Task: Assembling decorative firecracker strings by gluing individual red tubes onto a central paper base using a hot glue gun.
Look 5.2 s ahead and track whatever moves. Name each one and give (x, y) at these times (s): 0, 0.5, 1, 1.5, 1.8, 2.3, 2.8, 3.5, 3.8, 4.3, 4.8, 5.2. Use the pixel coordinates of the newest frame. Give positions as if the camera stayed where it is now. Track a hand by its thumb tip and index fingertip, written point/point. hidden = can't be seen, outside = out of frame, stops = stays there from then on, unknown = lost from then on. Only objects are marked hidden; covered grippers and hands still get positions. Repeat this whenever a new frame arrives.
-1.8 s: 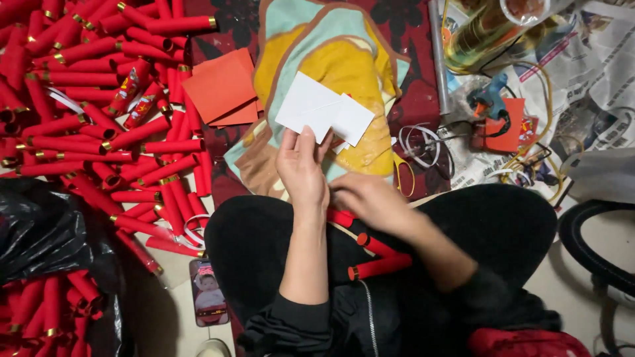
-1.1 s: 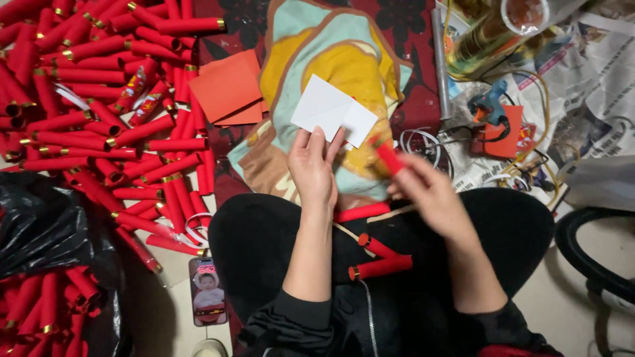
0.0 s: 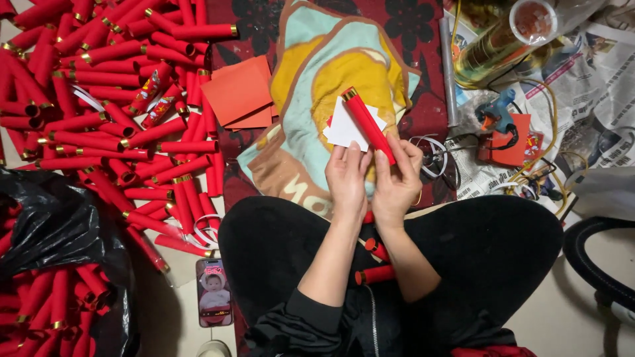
red tube with gold end: (369, 126) (366, 125) (358, 124) (379, 133) (376, 126) (380, 129) (379, 133) (382, 134) (381, 137) (375, 134) (244, 116) (247, 118)
red printed paper square with white back: (354, 126) (359, 125) (358, 127) (364, 127) (369, 130) (371, 133) (373, 142) (377, 140) (379, 139) (373, 136) (244, 116) (246, 116)
red printed paper square with white back: (369, 122) (369, 122) (369, 122) (369, 122) (369, 122) (369, 122) (369, 122) (369, 122) (369, 122) (369, 122) (370, 128) (389, 112)
left hand: (357, 142)/(348, 126) (367, 143)/(356, 129) (375, 144)/(361, 130) (387, 148)/(375, 132) (380, 149)/(371, 135) (375, 148)/(366, 134) (371, 145)/(364, 135) (384, 150)/(383, 136) (384, 153)/(381, 137) (375, 149)/(367, 135) (256, 127)/(206, 127) (356, 146)/(338, 131)
right hand: (377, 152)/(391, 133) (372, 152)/(385, 133) (377, 160)/(383, 143) (391, 129)/(380, 129) (381, 133)/(383, 126) (380, 138)/(382, 132) (381, 140)/(383, 136) (387, 134)/(383, 133) (390, 140)/(386, 139) (388, 138)/(385, 134) (380, 128)/(392, 117) (395, 124)/(394, 127)

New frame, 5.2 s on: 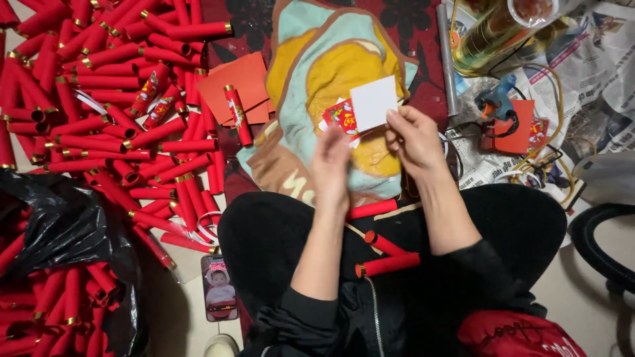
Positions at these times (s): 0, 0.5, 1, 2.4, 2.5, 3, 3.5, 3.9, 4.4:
red tube with gold end: (373, 208) (373, 208) (373, 208) (373, 208) (373, 208) (373, 208) (373, 208) (373, 208) (418, 154)
red printed paper square with white back: (375, 103) (398, 150) hidden (356, 122) (357, 119) (358, 122) (343, 120) (330, 118) (339, 118)
blue hot glue gun: (498, 97) (498, 97) (498, 97) (395, 154) (393, 154) (418, 139) (526, 85) (497, 97) (497, 97)
left hand: (348, 139)/(331, 125) (379, 152)/(383, 143) (395, 152)/(393, 147) (357, 146)/(355, 139) (360, 142)/(359, 133) (361, 141)/(357, 128) (340, 136)/(343, 127) (330, 134)/(328, 124) (339, 134)/(338, 124)
right hand: (389, 115)/(388, 119) (384, 148)/(382, 126) (418, 135)/(409, 115) (401, 171)/(404, 157) (399, 171)/(402, 158) (421, 161)/(426, 156) (514, 101)/(539, 99) (415, 174)/(410, 172) (422, 177)/(422, 152)

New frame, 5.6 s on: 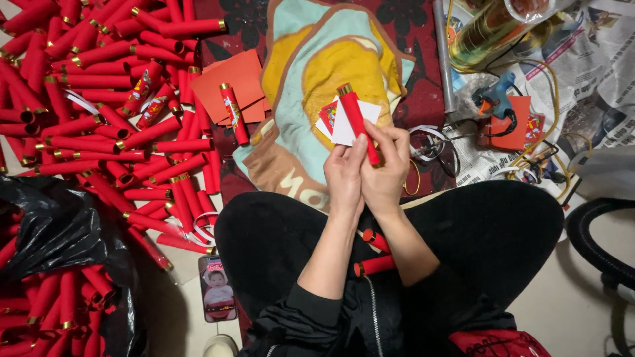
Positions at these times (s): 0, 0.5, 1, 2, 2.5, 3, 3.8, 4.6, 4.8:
red tube with gold end: (359, 125) (359, 126) (363, 125) (367, 120) (365, 123) (367, 122) (367, 124) (359, 116) (251, 88)
red printed paper square with white back: (355, 124) (358, 123) (352, 125) (355, 125) (361, 131) (363, 126) (366, 126) (359, 118) (250, 85)
left hand: (357, 136)/(357, 133) (365, 136)/(362, 132) (366, 136)/(356, 126) (364, 136)/(351, 124) (357, 135)/(352, 125) (364, 138)/(362, 123) (371, 142)/(362, 125) (362, 144)/(349, 116) (299, 115)/(236, 105)
right hand: (356, 139)/(366, 120) (408, 130)/(408, 111) (370, 124)/(363, 114) (369, 127)/(371, 118) (367, 126)/(370, 118) (380, 115)/(373, 118) (371, 128)/(373, 115) (383, 123)/(379, 106) (398, 127)/(386, 136)

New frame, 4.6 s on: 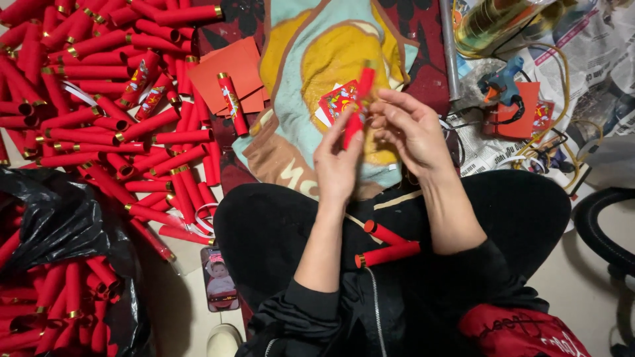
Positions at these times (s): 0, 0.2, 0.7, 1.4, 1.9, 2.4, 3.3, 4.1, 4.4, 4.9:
red tube with gold end: (359, 105) (248, 78) (170, 78) stops
red printed paper square with white back: (359, 107) (246, 74) (169, 76) stops
red printed paper square with white back: (337, 102) (337, 102) (337, 102) (351, 114) (336, 102) (336, 101) (345, 95) (343, 96) (318, 100) (294, 102)
blue hot glue gun: (503, 80) (503, 80) (503, 80) (503, 80) (503, 80) (503, 80) (384, 129) (448, 102) (535, 65) (504, 78)
left hand: (362, 134)/(348, 105) (295, 105)/(231, 95) (267, 114)/(234, 101) (364, 137)/(355, 107) (354, 118)/(355, 111) (342, 112)/(340, 101) (344, 125)/(342, 115) (340, 121)/(334, 110) (316, 118)/(308, 106) (299, 119)/(285, 110)
right hand: (383, 112)/(379, 94) (398, 116)/(386, 125) (373, 207)/(371, 195) (370, 114)/(373, 111) (367, 105)/(369, 104) (545, 48)/(543, 54) (390, 150)/(390, 133) (445, 129)/(456, 124) (527, 84)/(548, 94) (382, 134)/(382, 132)

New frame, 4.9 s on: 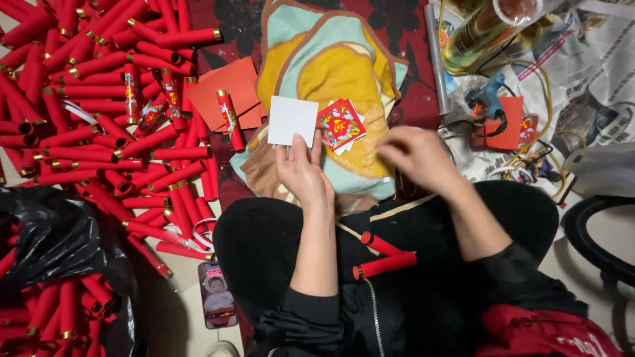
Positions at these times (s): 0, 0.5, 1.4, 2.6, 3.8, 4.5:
red tube with gold end: (382, 246) (396, 213) (377, 155) (375, 138) (366, 128) (362, 126)
red printed paper square with white back: (293, 121) (322, 118) (359, 127) (374, 136) (359, 128) (357, 134)
left hand: (296, 136)/(283, 127) (321, 132)/(311, 121) (347, 144)/(348, 133) (373, 148)/(372, 130) (367, 144)/(358, 127) (361, 141)/(350, 126)
right hand: (377, 150)/(376, 147) (396, 183)/(388, 166) (391, 117)/(389, 114) (371, 98)/(387, 100) (364, 127)/(362, 118) (360, 130)/(361, 121)

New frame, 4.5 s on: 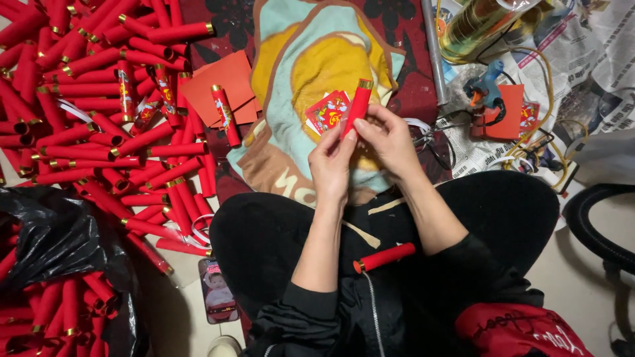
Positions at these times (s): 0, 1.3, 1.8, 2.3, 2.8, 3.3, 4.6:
red tube with gold end: (355, 117) (360, 114) (361, 118) (361, 118) (361, 119) (227, 108) (206, 158)
red printed paper square with white back: (350, 125) (357, 123) (358, 121) (360, 121) (360, 122) (227, 107) (204, 158)
red printed paper square with white back: (327, 112) (327, 112) (327, 112) (327, 112) (327, 112) (327, 112) (325, 99)
left hand: (355, 133)/(343, 118) (351, 131)/(348, 120) (361, 135)/(358, 119) (360, 136)/(355, 116) (360, 136)/(355, 118) (250, 131)/(208, 132) (318, 123)/(313, 111)
right hand: (353, 121)/(355, 111) (364, 118)/(359, 117) (364, 117)/(358, 112) (367, 122)/(362, 116) (366, 120)/(361, 119) (365, 133)/(359, 141) (472, 53)/(477, 58)

